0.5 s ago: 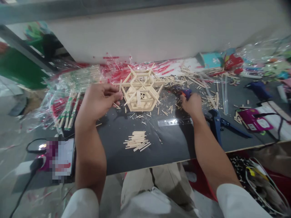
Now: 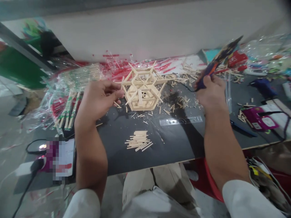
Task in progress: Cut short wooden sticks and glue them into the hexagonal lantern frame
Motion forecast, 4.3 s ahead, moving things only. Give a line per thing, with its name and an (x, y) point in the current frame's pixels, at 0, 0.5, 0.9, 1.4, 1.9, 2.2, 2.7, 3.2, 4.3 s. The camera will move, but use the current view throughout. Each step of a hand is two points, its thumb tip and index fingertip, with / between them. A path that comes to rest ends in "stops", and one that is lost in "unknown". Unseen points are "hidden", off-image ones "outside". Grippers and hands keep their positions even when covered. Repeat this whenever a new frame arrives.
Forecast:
blue hot glue gun: (217, 62) (189, 64) (162, 65) (158, 74) (156, 74) (157, 74) (156, 74) (156, 73) (161, 65)
left hand: (125, 93)/(123, 92) (129, 95)/(128, 91) (130, 97)/(129, 97) (131, 96)/(131, 97) (130, 97)/(131, 96) (131, 97)/(132, 97) (130, 97)/(131, 96) (131, 97)/(130, 97) (131, 97)/(129, 103)

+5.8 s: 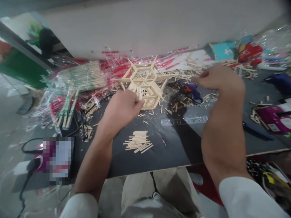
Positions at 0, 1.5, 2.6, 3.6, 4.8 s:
left hand: (141, 103)/(135, 113) (133, 88)/(135, 92) (136, 87)/(141, 87) (134, 87)/(140, 88) (126, 67)/(127, 78)
right hand: (191, 81)/(200, 84) (144, 102)/(137, 89) (145, 102)/(143, 97) (145, 102)/(143, 99) (154, 104)/(161, 104)

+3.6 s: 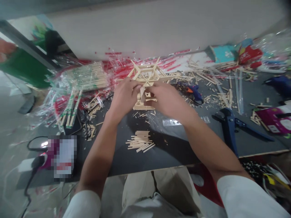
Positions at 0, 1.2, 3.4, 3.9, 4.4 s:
blue hot glue gun: (193, 92) hidden hidden (192, 90) (223, 49)
left hand: (137, 86)/(142, 88) (130, 67)/(131, 78) (143, 95)/(140, 101) (127, 89)/(122, 94) (127, 88)/(124, 93)
right hand: (147, 101)/(145, 99) (157, 104)/(164, 103) (159, 88)/(157, 83) (183, 87)/(190, 86) (209, 62)/(219, 59)

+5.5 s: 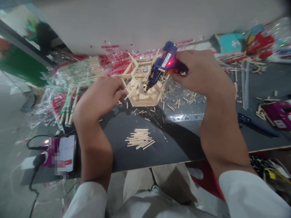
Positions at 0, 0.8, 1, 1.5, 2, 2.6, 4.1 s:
blue hot glue gun: (165, 62) (161, 65) (161, 65) (162, 63) (167, 54) stops
left hand: (124, 93)/(121, 100) (127, 91)/(124, 98) (126, 91)/(125, 98) (127, 91)/(125, 99) (128, 91)/(124, 100) (124, 88)/(120, 97) (122, 86)/(121, 95)
right hand: (170, 73)/(173, 71) (169, 77)/(177, 73) (169, 76)/(178, 71) (168, 75)/(175, 71) (173, 68)/(174, 63) (172, 67)/(171, 60) (173, 63)/(170, 55)

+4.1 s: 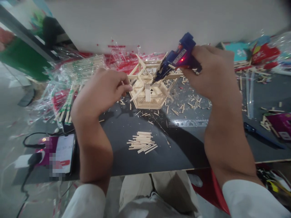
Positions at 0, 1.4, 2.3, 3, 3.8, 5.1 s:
blue hot glue gun: (179, 56) (194, 96) hidden hidden (195, 92) (195, 92)
short wooden stick: hidden hidden (159, 90) (157, 94) (150, 94) (151, 90)
left hand: (130, 86)/(127, 95) (143, 93)/(143, 100) (158, 91)/(152, 97) (151, 92)/(150, 97) (143, 82)/(142, 89) (145, 82)/(148, 86)
right hand: (183, 66)/(179, 59) (191, 91)/(195, 91) (153, 98)/(152, 84) (155, 104)/(153, 92) (156, 102)/(151, 93) (155, 100)/(151, 97)

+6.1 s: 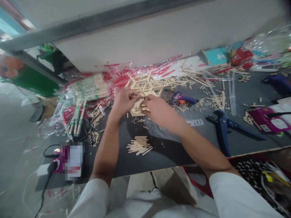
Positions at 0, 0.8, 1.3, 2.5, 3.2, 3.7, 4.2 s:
blue hot glue gun: (181, 98) (181, 98) (179, 99) (160, 78) (154, 83) stops
left hand: (140, 97)/(139, 99) (97, 80)/(102, 89) (104, 89)/(110, 89) (115, 104)/(117, 99) (126, 99)/(128, 98) (129, 102)/(130, 102) (130, 102)/(129, 101)
right hand: (145, 109)/(143, 111) (188, 97)/(191, 92) (180, 103)/(183, 97) (164, 87)/(164, 83) (156, 88)/(157, 86) (157, 89)/(158, 87) (159, 89)/(161, 86)

